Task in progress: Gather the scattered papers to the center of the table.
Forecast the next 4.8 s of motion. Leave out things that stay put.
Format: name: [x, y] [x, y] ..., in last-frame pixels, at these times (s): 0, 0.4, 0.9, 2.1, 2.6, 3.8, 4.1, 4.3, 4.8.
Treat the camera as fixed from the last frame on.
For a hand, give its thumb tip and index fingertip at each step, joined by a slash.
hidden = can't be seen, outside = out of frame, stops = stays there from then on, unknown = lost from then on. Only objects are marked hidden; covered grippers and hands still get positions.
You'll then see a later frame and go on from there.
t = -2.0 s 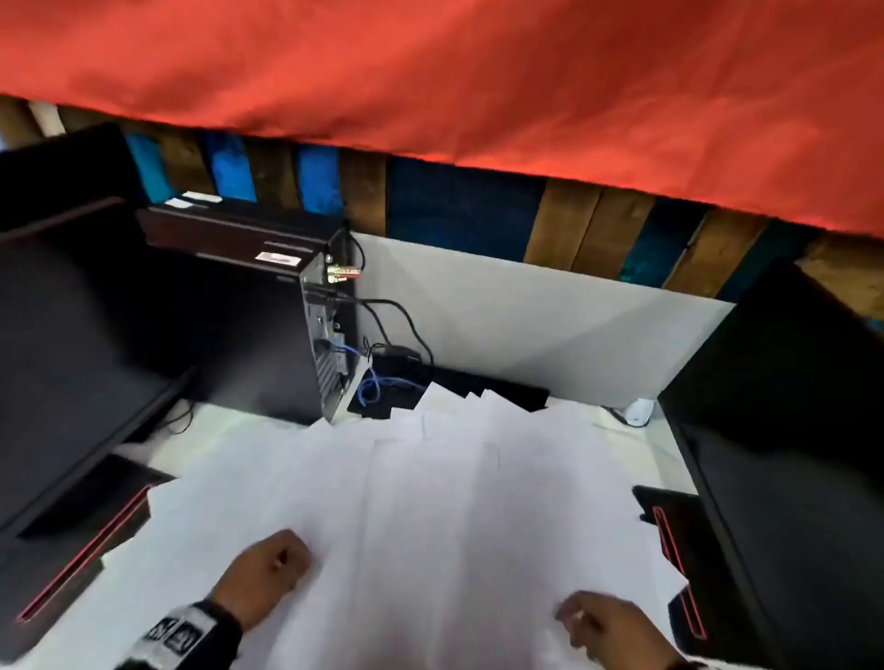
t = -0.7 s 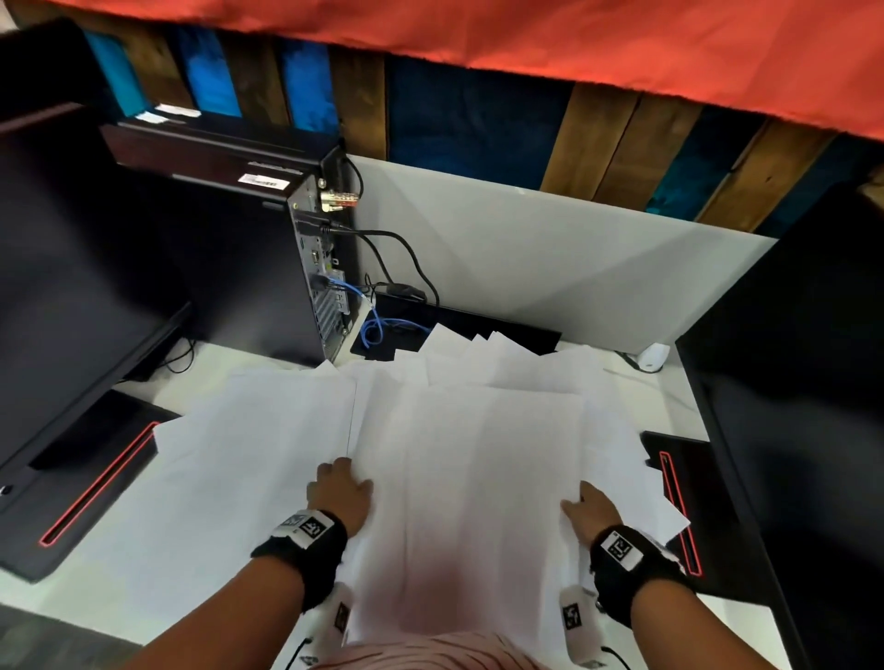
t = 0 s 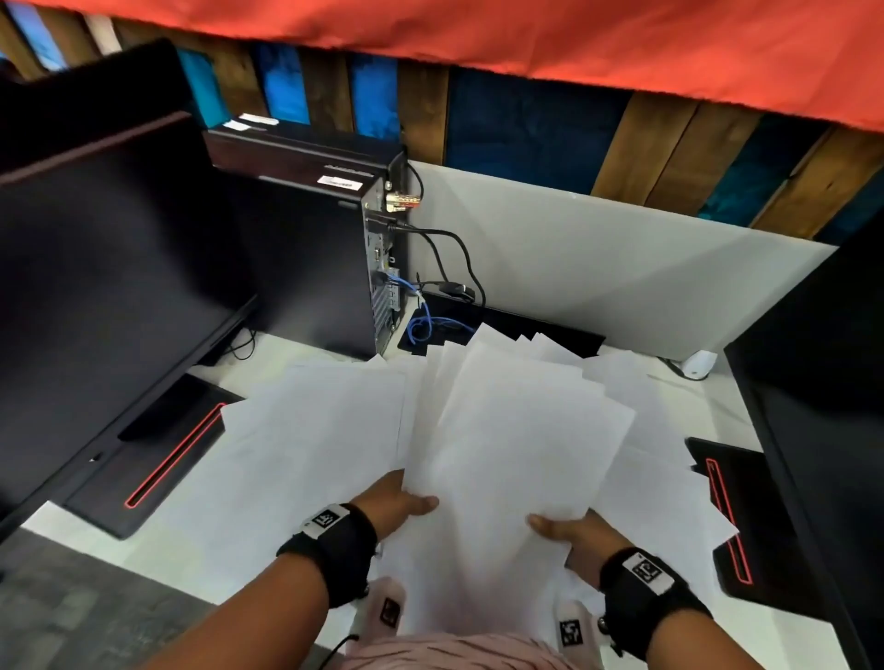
white paper sheets: [497, 483] [431, 503] [426, 497] [486, 509] [475, 500] [500, 489] [505, 480] [507, 481] [533, 438]
left hand: [441, 502]/[443, 485] [248, 472]/[225, 455] [290, 471]/[269, 449] [412, 481]/[409, 483] [393, 502]/[382, 485] [392, 502]/[384, 481] [393, 502]/[385, 483] [395, 502]/[387, 482] [408, 490]/[404, 481]
right hand: [521, 528]/[522, 511] [508, 518]/[521, 511] [501, 502]/[513, 497] [567, 519]/[574, 513] [640, 543]/[693, 556] [705, 462]/[709, 459] [834, 377]/[832, 368] outside [761, 363]/[780, 348]

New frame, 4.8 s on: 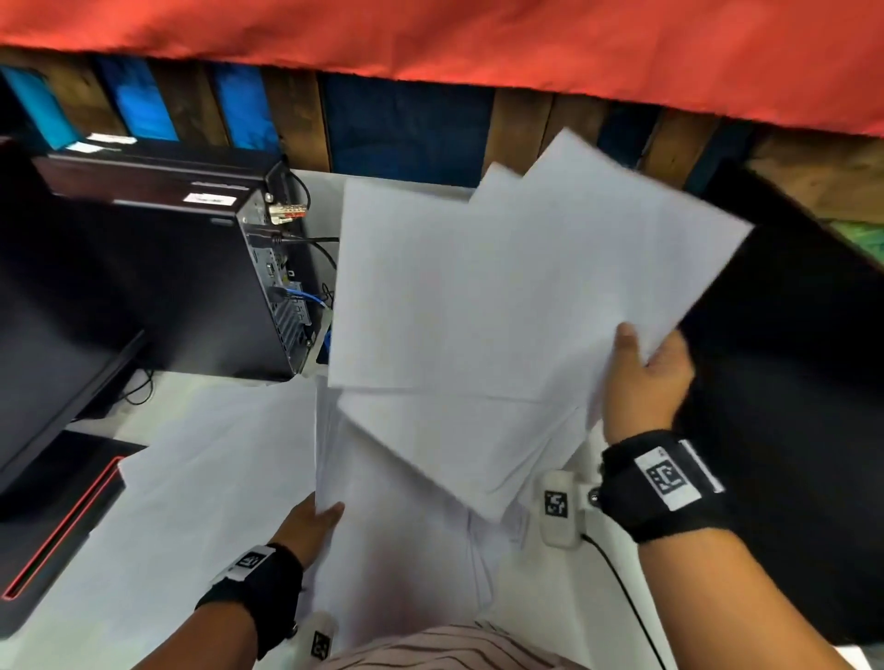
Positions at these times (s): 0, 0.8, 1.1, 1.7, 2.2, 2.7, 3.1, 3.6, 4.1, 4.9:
white paper sheets: [449, 428] [423, 499] [427, 497] [424, 496] [424, 492] [376, 493] [384, 481] [418, 478] [456, 434] [416, 488]
left hand: [340, 506]/[338, 498] [341, 527]/[338, 529] [339, 502]/[338, 507] [339, 519]/[331, 515] [405, 526]/[390, 507] [276, 526]/[270, 516] [282, 525]/[275, 510] [308, 524]/[298, 506] [344, 520]/[335, 502] [379, 510]/[366, 510]
right hand: [628, 323]/[642, 307] [538, 489]/[528, 467] [560, 453]/[536, 434] [535, 491]/[535, 480] [497, 500]/[494, 474] [530, 439]/[557, 446] [530, 428]/[550, 428] [605, 352]/[604, 335] [619, 309]/[624, 288] [488, 493]/[498, 485]

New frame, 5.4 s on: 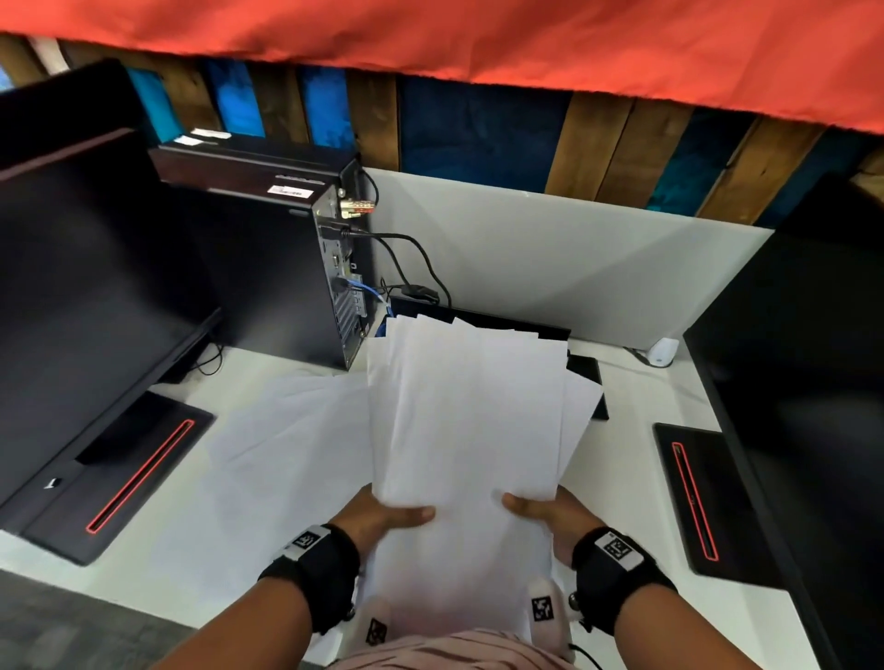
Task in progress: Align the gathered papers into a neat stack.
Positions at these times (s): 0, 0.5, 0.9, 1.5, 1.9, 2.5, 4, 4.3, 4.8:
white paper sheets: [466, 477] [438, 500] [433, 496] [436, 495] [446, 479] [446, 450] [485, 495] [495, 494] [497, 496]
left hand: [434, 521]/[428, 493] [269, 464]/[239, 451] [279, 464]/[258, 470] [324, 453]/[252, 436] [322, 412]/[323, 417] [319, 303]/[318, 305] [386, 452]/[386, 459] [435, 458]/[407, 447] [414, 430]/[414, 452]
right hand: [499, 504]/[497, 483] [516, 518]/[550, 511] [524, 517]/[553, 518] [524, 520]/[550, 516] [542, 520]/[550, 513] [557, 510]/[565, 507] [585, 504]/[592, 497] [563, 494]/[583, 478] [585, 488]/[590, 480]

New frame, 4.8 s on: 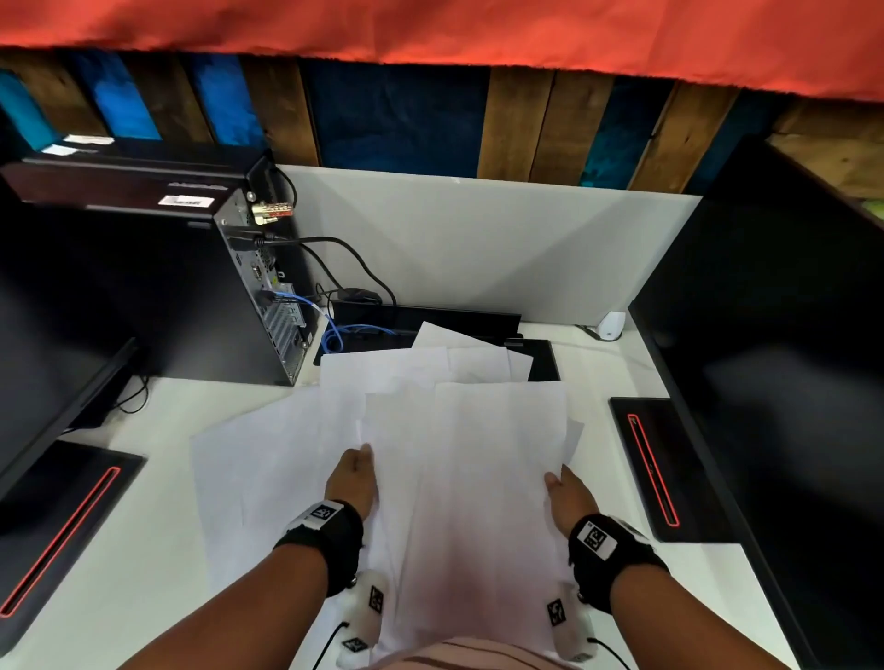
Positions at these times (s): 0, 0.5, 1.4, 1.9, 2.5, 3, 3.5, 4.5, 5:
white paper sheets: [463, 497] [462, 498] [463, 489] [461, 482] [429, 514] [441, 506] [450, 502] [431, 476] [450, 510]
left hand: [368, 443]/[372, 465] [391, 438]/[386, 459] [418, 473]/[397, 457] [430, 475]/[420, 449] [223, 515]/[176, 529] [295, 497]/[297, 484] [364, 486]/[337, 481] [330, 444]/[315, 436] [385, 540]/[358, 486]
right hand: [549, 475]/[553, 464] [533, 465]/[578, 438] [523, 509]/[518, 497] [557, 411]/[509, 429] [476, 530]/[528, 511] [499, 534]/[533, 521] [483, 534]/[529, 519] [541, 462]/[539, 487] [543, 493]/[553, 487]

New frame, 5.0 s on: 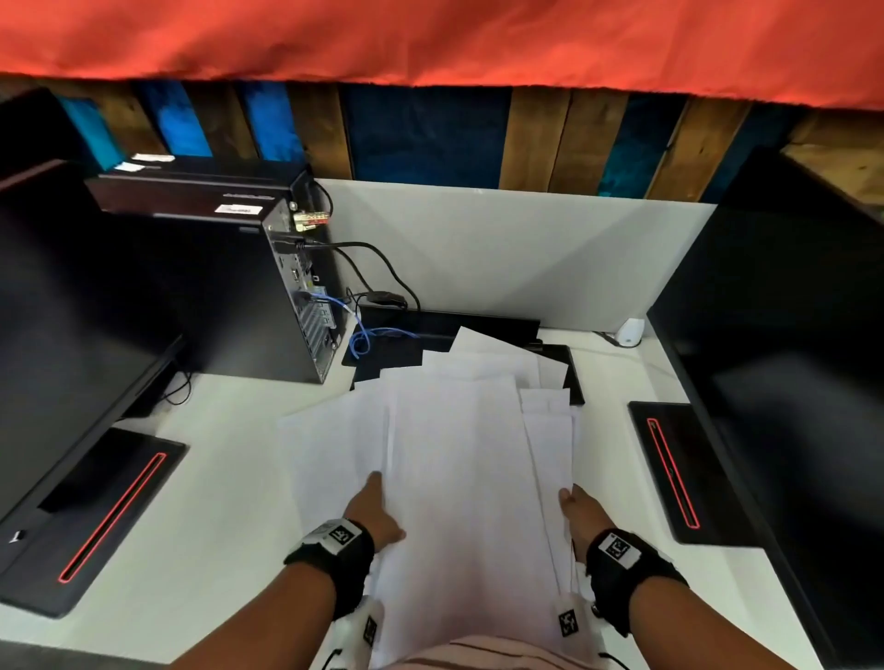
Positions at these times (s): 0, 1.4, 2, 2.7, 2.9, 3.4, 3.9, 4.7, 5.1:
white paper sheets: [470, 504] [482, 493] [463, 472] [455, 455] [476, 504] [475, 511] [480, 515] [486, 493] [472, 464]
left hand: [407, 528]/[382, 478] [409, 466]/[388, 468] [343, 373]/[348, 362] [364, 417]/[351, 406] [404, 502]/[391, 487] [407, 523]/[387, 499] [409, 520]/[387, 498] [433, 476]/[406, 490] [426, 449]/[413, 452]
right hand: [561, 491]/[572, 487] [544, 515]/[564, 504] [539, 518]/[552, 505] [600, 451]/[583, 478] [600, 464]/[581, 483] [556, 478]/[582, 455] [577, 472]/[586, 481] [532, 519]/[543, 507] [522, 441]/[532, 441]

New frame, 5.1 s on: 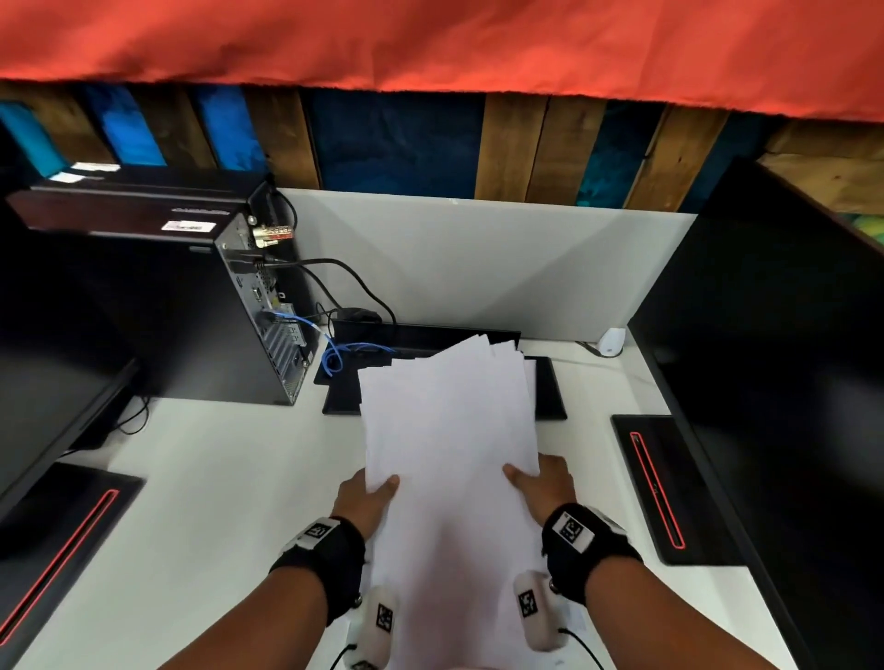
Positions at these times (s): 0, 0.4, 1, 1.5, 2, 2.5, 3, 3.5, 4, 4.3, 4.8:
white paper sheets: [452, 490] [451, 494] [448, 365] [448, 397] [444, 426] [442, 435] [437, 438] [442, 437] [441, 444] [439, 445] [433, 443]
left hand: [403, 477]/[390, 478] [411, 512]/[383, 487] [399, 425]/[380, 394] [395, 434]/[371, 385] [402, 451]/[378, 384] [396, 456]/[381, 391] [394, 452]/[382, 385] [390, 442]/[379, 380] [391, 450]/[384, 386] [390, 445]/[382, 387] [392, 442]/[379, 382]
right hand: [504, 465]/[514, 462] [485, 512]/[529, 474] [501, 428]/[511, 405] [496, 431]/[523, 386] [496, 414]/[628, 326] [500, 398]/[535, 354] [498, 403]/[514, 362] [532, 398]/[611, 348] [625, 377]/[578, 350] [619, 386]/[586, 365] [592, 370]/[554, 339]

